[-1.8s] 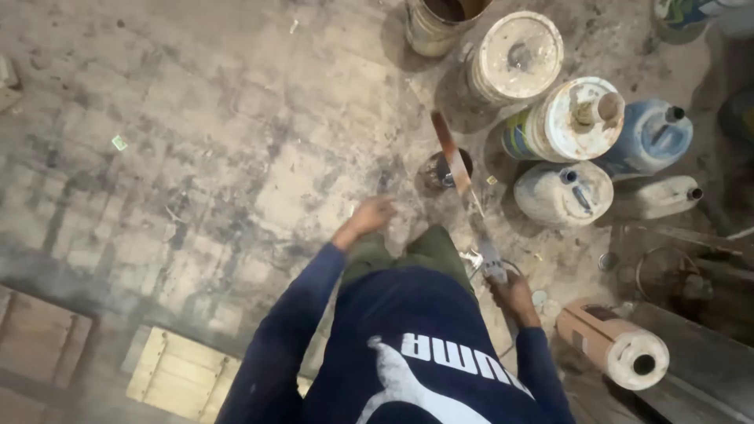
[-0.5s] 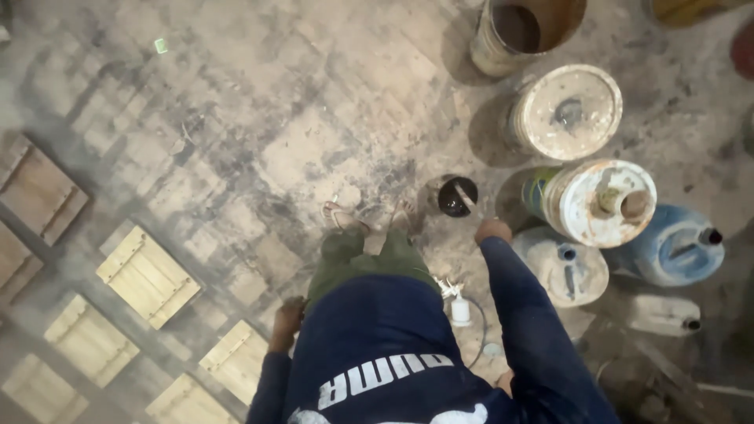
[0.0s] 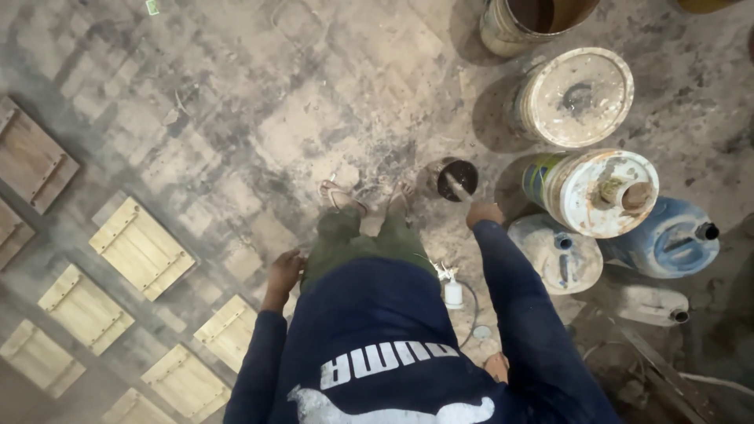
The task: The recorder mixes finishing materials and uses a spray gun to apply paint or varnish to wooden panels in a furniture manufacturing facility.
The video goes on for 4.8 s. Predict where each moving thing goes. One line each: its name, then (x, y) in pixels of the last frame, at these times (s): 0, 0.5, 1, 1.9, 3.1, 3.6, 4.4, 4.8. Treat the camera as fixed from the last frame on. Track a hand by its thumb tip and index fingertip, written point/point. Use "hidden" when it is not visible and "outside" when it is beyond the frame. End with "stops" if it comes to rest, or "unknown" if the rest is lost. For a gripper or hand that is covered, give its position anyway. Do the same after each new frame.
left hand: (298, 258)/(299, 250) (313, 271)/(311, 261) (320, 257)/(315, 250) (309, 268)/(307, 267) stops
right hand: (476, 212)/(477, 211) (472, 212)/(475, 213) (475, 218)/(478, 216) (486, 210)/(490, 209) (480, 210)/(484, 209) (484, 214)/(485, 213) (492, 213)/(496, 211) (484, 204)/(487, 203)

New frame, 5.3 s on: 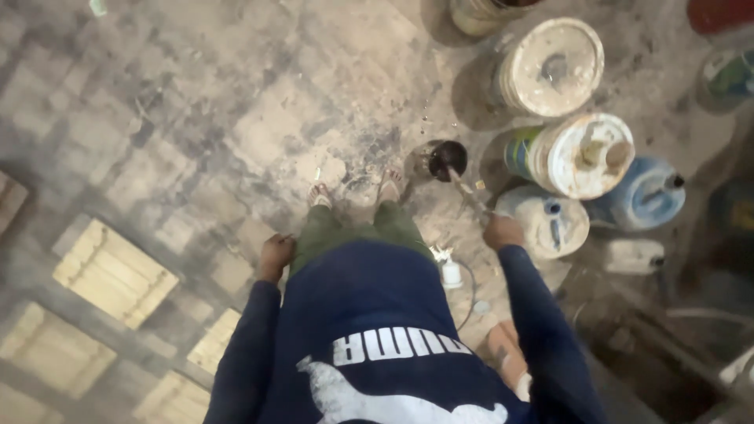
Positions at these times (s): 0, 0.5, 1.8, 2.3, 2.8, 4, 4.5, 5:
long flat metal stirring stick: (471, 197) (459, 242) (397, 188) (322, 121) stops
left hand: (291, 237)/(290, 235) (255, 209)/(258, 213) (238, 246)/(236, 241) (259, 250)/(259, 249) (255, 253)/(254, 249) (348, 287)/(344, 281) unknown
right hand: (489, 224)/(488, 216) (479, 311)/(490, 292) (430, 235)/(439, 230) (406, 237)/(405, 240) (387, 315)/(384, 308) outside/(290, 417) (351, 387)/(350, 374) (417, 330)/(411, 333)

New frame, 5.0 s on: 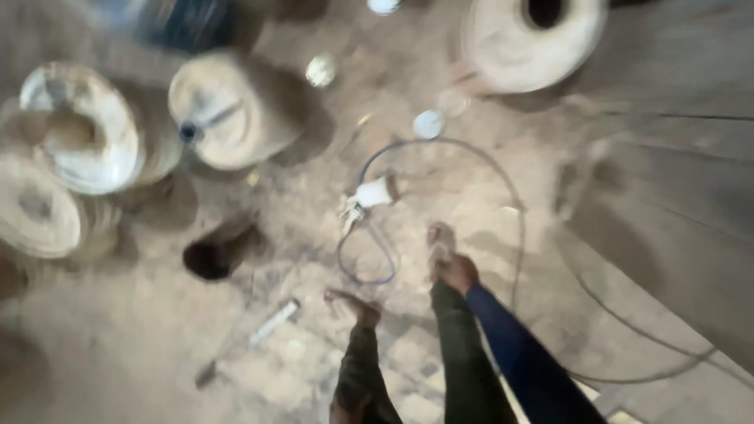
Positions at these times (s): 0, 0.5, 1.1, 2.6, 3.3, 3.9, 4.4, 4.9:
spray gun with white cup: (368, 198) (366, 197) (294, 292) outside outside outside (225, 376) (242, 360)
round white spray cup lid: (388, 190) (385, 186) (320, 282) outside outside (202, 361) hidden hidden
long blue air hose: (459, 145) (459, 145) (393, 186) outside (402, 328) (358, 214) (392, 223) (405, 214)
left hand: (369, 416)/(340, 398) (340, 397)/(313, 397) (304, 389)/(272, 377) outside outside (213, 422)/outside (245, 366)/(241, 372) (259, 351)/(259, 353)
right hand: (434, 264)/(445, 266) (384, 198)/(376, 177) (314, 301)/(311, 265) outside outside (178, 377)/(211, 371) (228, 255)/(244, 258) (229, 242)/(234, 249)

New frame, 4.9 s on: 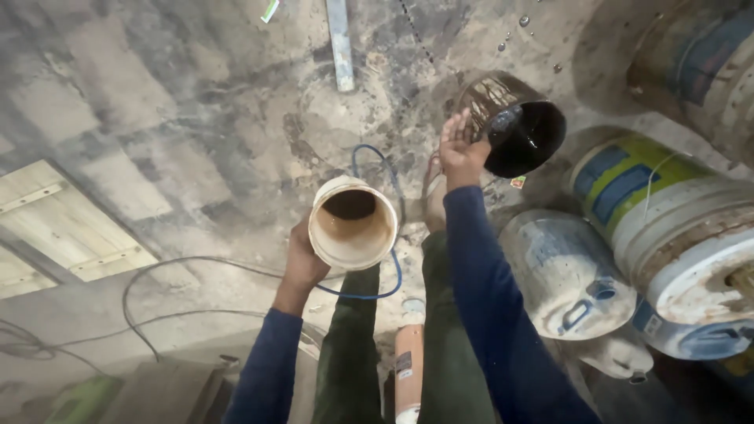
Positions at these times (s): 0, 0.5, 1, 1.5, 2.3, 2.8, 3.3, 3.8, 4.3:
small stained can of dark varnish: (510, 125) (507, 142) (595, 341) hidden hidden hidden hidden hidden hidden
spray gun with white cup: (351, 224) (356, 234) (337, 370) outside outside outside outside outside outside
long blue air hose: (363, 297) (357, 309) outside outside outside outside outside outside outside
left hand: (344, 237)/(337, 211) (345, 249)/(336, 220) (305, 395)/(296, 371) outside outside outside outside outside outside
right hand: (485, 124)/(472, 114) (495, 176)/(487, 169) (631, 374)/(606, 353) unknown

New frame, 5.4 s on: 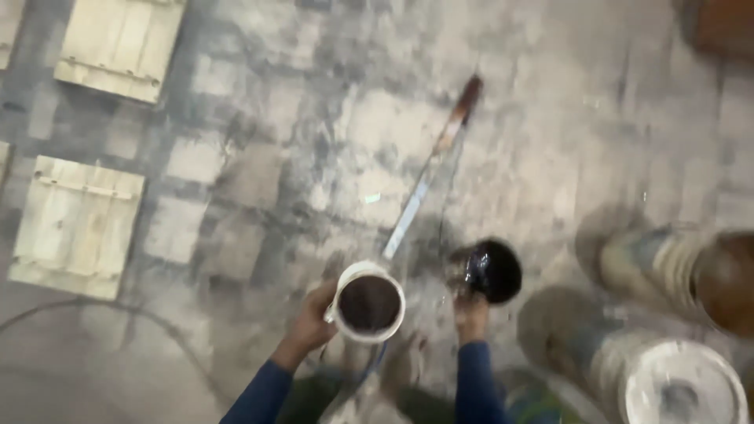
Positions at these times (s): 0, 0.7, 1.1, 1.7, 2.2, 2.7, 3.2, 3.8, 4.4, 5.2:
small stained can of dark varnish: (487, 271) (467, 316) stops
spray gun with white cup: (366, 304) (356, 308) (386, 403) outside outside outside hidden outside outside hidden
round white spray cup lid: hidden (375, 333) outside outside hidden hidden hidden hidden outside hidden
long blue air hose: (375, 363) (361, 421) outside outside outside outside outside outside outside outside
left hand: (352, 316)/(351, 284) (334, 337)/(335, 313) outside/(330, 403) outside outside outside outside outside outside unknown
right hand: (484, 273)/(475, 273) (444, 313)/(428, 312) (451, 385)/(379, 393) unknown

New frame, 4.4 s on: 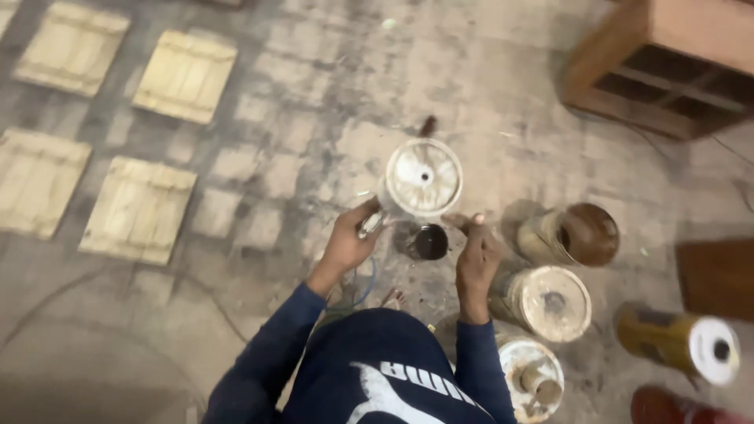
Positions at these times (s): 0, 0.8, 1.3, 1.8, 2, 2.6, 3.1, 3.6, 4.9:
spray gun with white cup: (410, 192) (85, 147) outside (7, 204) outside outside outside outside outside
round white spray cup lid: (424, 177) (138, 186) outside outside outside outside outside outside outside
long blue air hose: (369, 280) (298, 298) (275, 288) (145, 214) (87, 182) outside outside outside outside
left hand: (383, 224)/(380, 201) (100, 130)/(69, 139) (21, 240)/outside (45, 203)/(45, 206) (8, 181)/(4, 182) outside outside outside outside
right hand: (479, 219)/(457, 216) (427, 277)/(430, 278) (336, 220)/(349, 216) (146, 190)/(161, 181) (79, 153)/(94, 145) (98, 97)/(98, 95) (48, 90)/(64, 93) outside outside

